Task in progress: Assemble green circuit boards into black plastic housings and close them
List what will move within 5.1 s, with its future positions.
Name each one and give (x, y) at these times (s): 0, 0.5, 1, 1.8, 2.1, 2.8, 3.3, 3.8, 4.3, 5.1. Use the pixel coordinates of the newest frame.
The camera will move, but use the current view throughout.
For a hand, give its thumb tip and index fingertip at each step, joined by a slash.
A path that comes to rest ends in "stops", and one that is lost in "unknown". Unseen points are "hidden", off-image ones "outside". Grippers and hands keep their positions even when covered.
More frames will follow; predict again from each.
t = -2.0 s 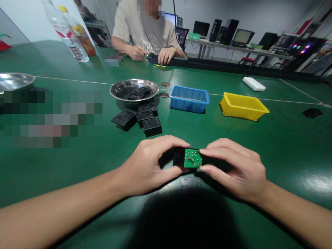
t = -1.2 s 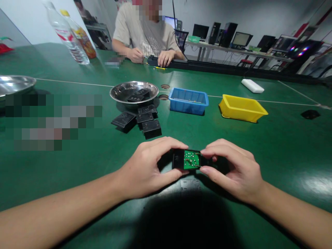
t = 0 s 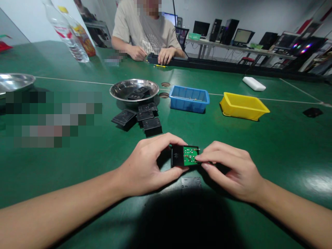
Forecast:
black plastic housing: (179, 156) (179, 157) (177, 152) (181, 152) (187, 158) (192, 158) (188, 157) (190, 162) (192, 163) (192, 164)
green circuit board: (191, 156) (191, 156) (184, 152) (181, 148) (186, 153) (195, 155) (194, 154) (190, 158) (184, 157) hidden
black plastic lid: (191, 183) (191, 183) (191, 183) (189, 182) (193, 176) (195, 171) (194, 167) (203, 146) (195, 156) (193, 158)
left hand: (185, 165)/(186, 149) (184, 165)/(186, 149) (179, 160)/(182, 144) (180, 155)/(183, 148) (183, 161)/(189, 154) (190, 188)/(197, 163) (188, 179)/(194, 160) (184, 164)/(187, 149) (188, 167)/(190, 148) (187, 166)/(188, 154)
right hand: (207, 165)/(195, 162) (206, 166)/(194, 159) (202, 177)/(195, 174) (200, 191)/(191, 184) (203, 190)/(199, 180) (204, 182)/(203, 177) (204, 179)/(202, 171) (209, 156)/(207, 150) (203, 168)/(198, 160) (204, 166)/(198, 158)

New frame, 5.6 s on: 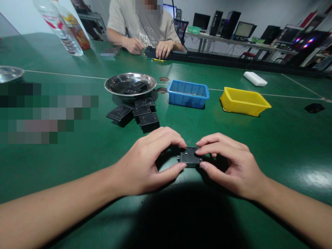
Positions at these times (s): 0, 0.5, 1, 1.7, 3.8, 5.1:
black plastic housing: (190, 161) (192, 161) (193, 148) (166, 116) (164, 122) (164, 122)
black plastic lid: (190, 155) (193, 155) (192, 143) (166, 114) (165, 119) (165, 119)
small steel bowl: (130, 85) (130, 85) (130, 85) (130, 85) outside (176, 232)
left hand: (183, 163)/(186, 150) (182, 165)/(191, 162) (184, 166)/(194, 154) (177, 153)/(183, 132) (173, 150)/(166, 153) (173, 148)/(165, 153)
right hand: (202, 164)/(197, 156) (202, 165)/(197, 161) (203, 152)/(201, 144) (204, 151)/(201, 148) (179, 161)/(160, 177) (177, 155)/(184, 155)

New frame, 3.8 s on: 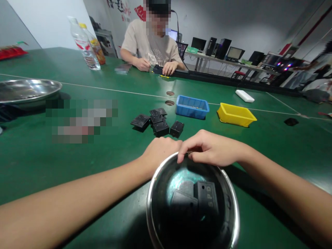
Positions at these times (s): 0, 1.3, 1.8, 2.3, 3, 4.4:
small steel bowl: (193, 206) (195, 200) (161, 128) (135, 97) (139, 97) (139, 97)
blue plastic bin: (192, 107) (192, 107) (192, 107) (192, 107) (193, 107) (207, 172)
right hand: (192, 156)/(180, 166) (190, 152)/(193, 153) (177, 114)/(174, 110) (148, 100)/(146, 98) (202, 107)/(206, 102) (209, 139)/(204, 138)

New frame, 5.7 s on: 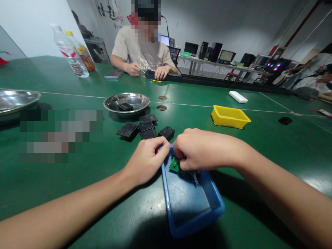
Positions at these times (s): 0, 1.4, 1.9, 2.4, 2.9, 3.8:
blue plastic bin: (191, 190) (193, 139) (189, 111) stops
green circuit board: (176, 165) hidden (197, 146) stops
yellow plastic bin: (230, 117) (230, 117) (230, 117) (234, 118) (170, 114) (167, 147)
right hand: (182, 165)/(181, 159) (197, 123)/(200, 123) (198, 114)/(200, 109) (216, 114)/(220, 113) (182, 129)/(185, 132) (181, 153)/(179, 150)

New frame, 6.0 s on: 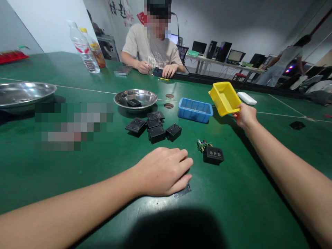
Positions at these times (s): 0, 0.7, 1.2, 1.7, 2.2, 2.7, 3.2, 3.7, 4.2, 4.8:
black housing marked SPD: (214, 155) (214, 155) (209, 157) (206, 177) (208, 166) (214, 157) (210, 166) (209, 169) (178, 168) (168, 164)
green circuit board: (203, 145) (203, 145) (200, 151) (196, 158) (192, 165) (191, 159) (188, 162) (192, 166) (196, 173) (200, 153)
yellow plastic bin: (218, 96) (226, 110) stops
left hand: (189, 176)/(183, 173) (190, 186)/(187, 179) (188, 172)/(189, 169) (188, 167)/(186, 164) (190, 168)/(187, 161) (186, 162)/(187, 159) (175, 163)/(178, 160) (181, 172)/(178, 158) (178, 176)/(178, 158) (172, 169)/(170, 153)

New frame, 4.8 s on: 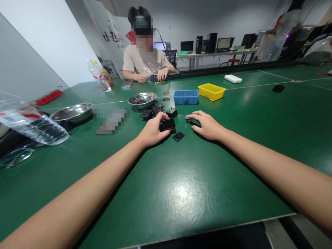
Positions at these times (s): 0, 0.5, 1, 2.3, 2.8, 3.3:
right hand: (192, 126)/(185, 118) (185, 137)/(178, 131) (193, 133)/(189, 134) (195, 126)/(190, 120) (195, 126)/(194, 124) (194, 125)/(196, 124)

